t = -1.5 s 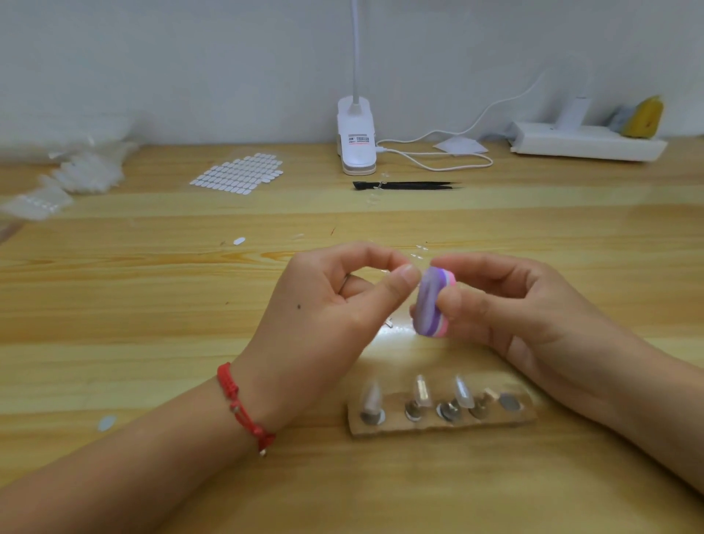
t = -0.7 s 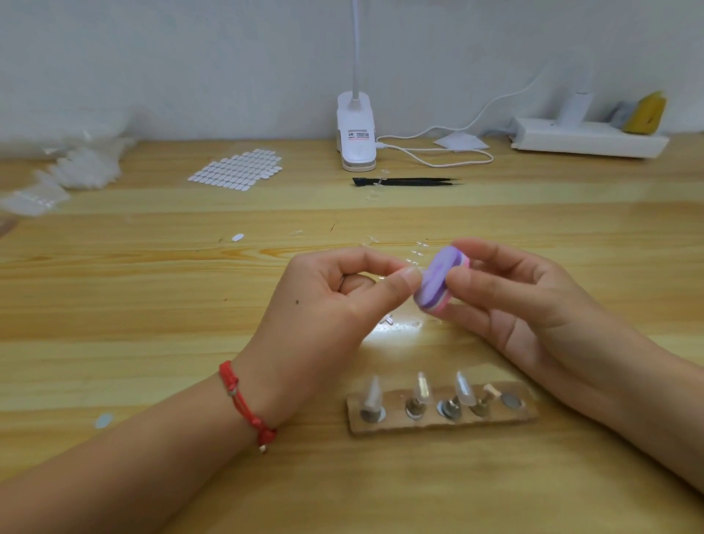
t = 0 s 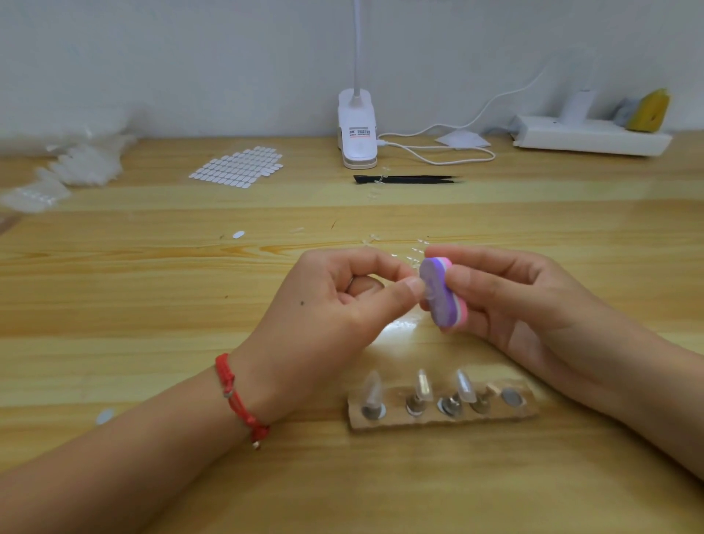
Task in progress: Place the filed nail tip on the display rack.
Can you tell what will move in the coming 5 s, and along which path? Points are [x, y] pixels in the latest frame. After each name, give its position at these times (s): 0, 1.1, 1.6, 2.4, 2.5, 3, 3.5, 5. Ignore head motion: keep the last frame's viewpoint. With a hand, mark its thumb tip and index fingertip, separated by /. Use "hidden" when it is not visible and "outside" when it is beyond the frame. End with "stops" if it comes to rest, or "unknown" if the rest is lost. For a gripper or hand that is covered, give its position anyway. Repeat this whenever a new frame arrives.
purple and pink nail buffer: [442, 293] [439, 289] [430, 315] [447, 269] [448, 261] [447, 258] [449, 258] [502, 299]
clear nail tip: [427, 290] [421, 269] [413, 254] [429, 274] [424, 267] [435, 286] [426, 267] [425, 265]
left hand: [426, 285]/[427, 308] [423, 268]/[422, 288] [415, 257]/[416, 276] [429, 276]/[427, 290] [424, 263]/[423, 279] [430, 280]/[431, 293] [425, 265]/[428, 282] [426, 268]/[422, 280]
right hand: [451, 289]/[420, 258] [461, 289]/[428, 264] [431, 330]/[420, 281] [468, 262]/[452, 243] [462, 268]/[449, 243] [460, 261]/[450, 228] [467, 274]/[445, 234] [472, 280]/[450, 275]

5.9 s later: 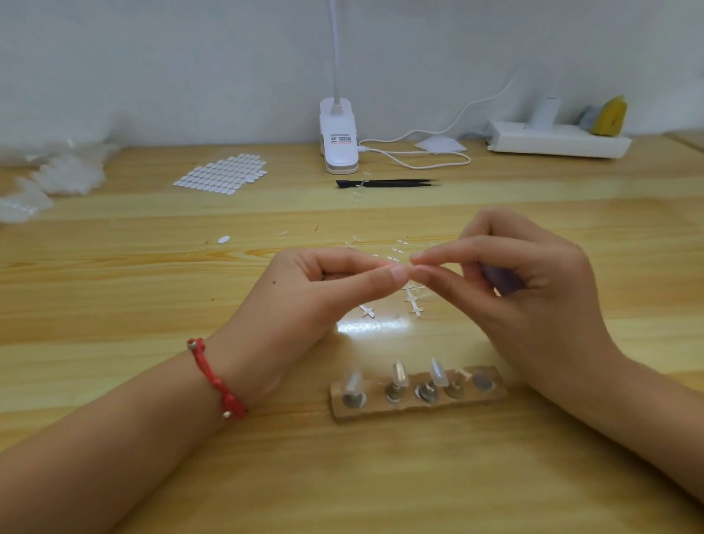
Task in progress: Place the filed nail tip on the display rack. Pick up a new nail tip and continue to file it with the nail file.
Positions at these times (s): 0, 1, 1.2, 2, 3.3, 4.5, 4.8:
purple and pink nail buffer: [503, 279] [555, 315] [550, 323] [546, 326] [484, 306] stops
clear nail tip: [409, 269] [469, 367] [461, 375] [460, 375] hidden hidden hidden
cardboard rack with four nail stands: [418, 393] [418, 393] [418, 393] [418, 393] outside outside hidden
left hand: [409, 276]/[415, 277] [393, 277]/[410, 283] [389, 278]/[409, 286] [387, 277]/[408, 281] [373, 298]/[374, 294] outside unknown
right hand: [413, 272]/[412, 256] [486, 403]/[465, 372] [481, 406]/[457, 381] [479, 407]/[453, 379] outside outside outside

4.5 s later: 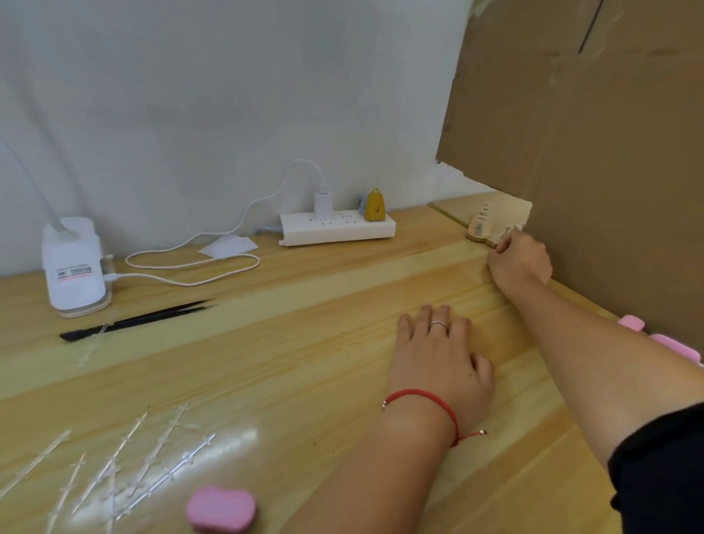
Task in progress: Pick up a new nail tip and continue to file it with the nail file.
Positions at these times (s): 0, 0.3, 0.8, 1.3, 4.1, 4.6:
purple and pink nail buffer: [221, 510] [221, 510] hidden hidden hidden outside
right hand: [502, 254]/[496, 252] [445, 246]/[446, 244] unknown

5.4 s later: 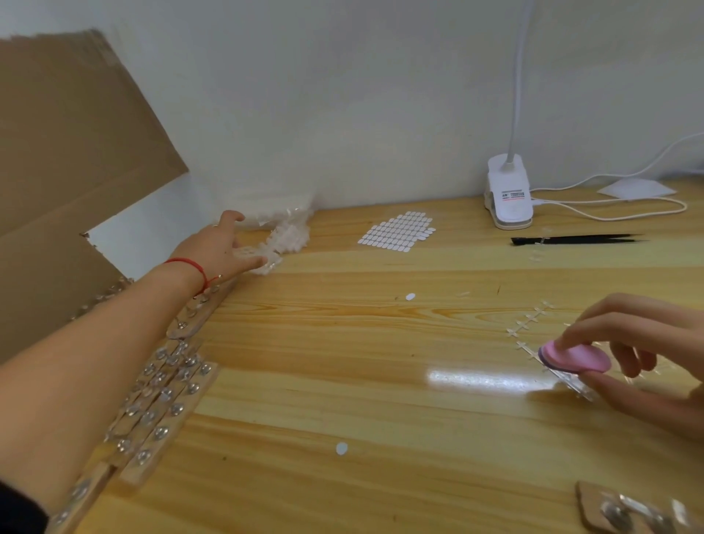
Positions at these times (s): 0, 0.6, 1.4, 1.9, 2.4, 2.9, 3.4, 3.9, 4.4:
purple and pink nail buffer: [574, 357] [517, 305] outside outside outside outside outside outside outside
clear plastic sprue of nail tips: hidden [285, 218] [678, 331] [669, 350] [664, 354] [670, 348] [664, 359] [667, 422] [667, 422]
left hand: [266, 259]/[241, 215] [301, 228]/[282, 192] [671, 364]/[608, 295] [693, 339]/[662, 305] [692, 336]/[650, 323] [676, 328]/[661, 317] [661, 350]/[650, 341] [599, 347]/[627, 323] [681, 456]/[668, 324]
right hand: [591, 391]/[557, 344] [512, 328]/[484, 286] outside/[686, 357] [673, 382]/[671, 375] [685, 387]/[675, 375] [692, 361]/[693, 356] outside/[683, 352] outside outside

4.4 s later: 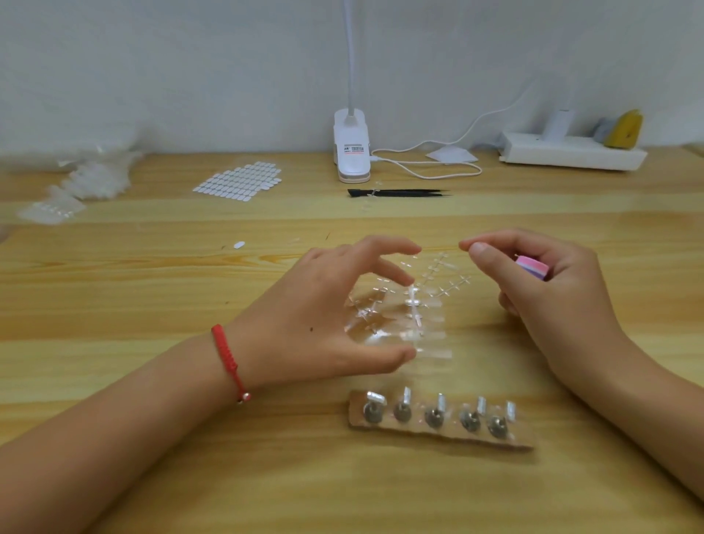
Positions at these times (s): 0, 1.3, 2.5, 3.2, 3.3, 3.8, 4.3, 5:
purple and pink nail buffer: [531, 268] [516, 282] [502, 297] [510, 303] [508, 303] [522, 286] [515, 299] [511, 291]
clear plastic sprue of nail tips: [417, 325] [428, 252] [431, 279] [431, 287] [431, 288] [429, 290] [420, 297] [422, 292]
left hand: [423, 354]/[425, 247] [391, 256]/[402, 235] [427, 285]/[424, 280] [430, 292]/[423, 289] [430, 294]/[423, 291] [421, 293]/[412, 288] [410, 301]/[403, 301] [409, 295]/[402, 294]
right hand: [469, 245]/[459, 248] [439, 267]/[431, 270] [425, 297]/[430, 287] [429, 295]/[436, 278] [429, 296]/[432, 284] [449, 281]/[441, 276] [428, 307]/[423, 286] [425, 294]/[426, 288]

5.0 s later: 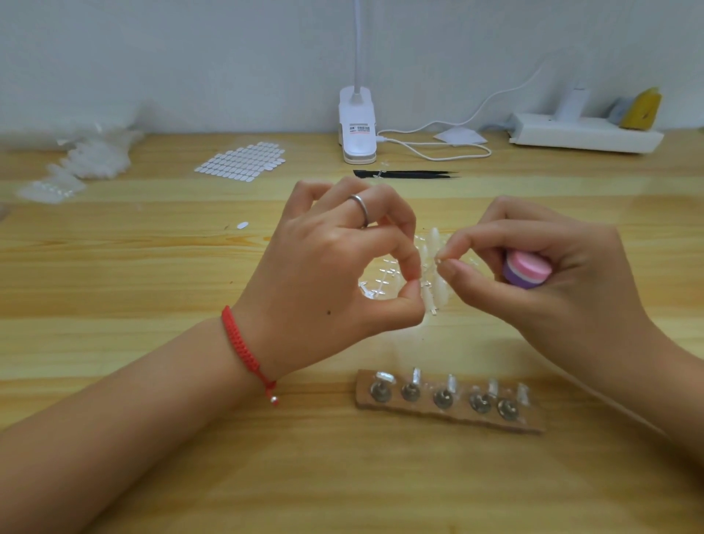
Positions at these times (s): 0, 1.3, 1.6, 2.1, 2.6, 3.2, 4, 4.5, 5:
purple and pink nail buffer: [527, 269] [504, 273] [525, 258] [537, 250] [530, 251] [523, 251] [465, 227] [438, 254] [434, 265]
clear plastic sprue of nail tips: [432, 271] [412, 253] [414, 251] [420, 269] [439, 278] [449, 285] [430, 299] stops
clear nail tip: hidden hidden hidden hidden [433, 236] [430, 239] [435, 218] [413, 239] [421, 257]
left hand: [419, 274]/[411, 274] [416, 262]/[405, 264] [427, 229]/[417, 206] [415, 231]/[416, 231] [432, 238]/[434, 244] [437, 248]/[427, 254] [431, 220]/[434, 221] [411, 241]/[417, 251] [417, 251]/[428, 265]
right hand: [436, 272]/[438, 266] [412, 276]/[410, 272] [449, 244]/[421, 240] [457, 245]/[437, 237] [460, 246]/[438, 243] [435, 264]/[431, 264] [459, 241]/[423, 221] [459, 274]/[437, 221] [448, 279]/[428, 231]

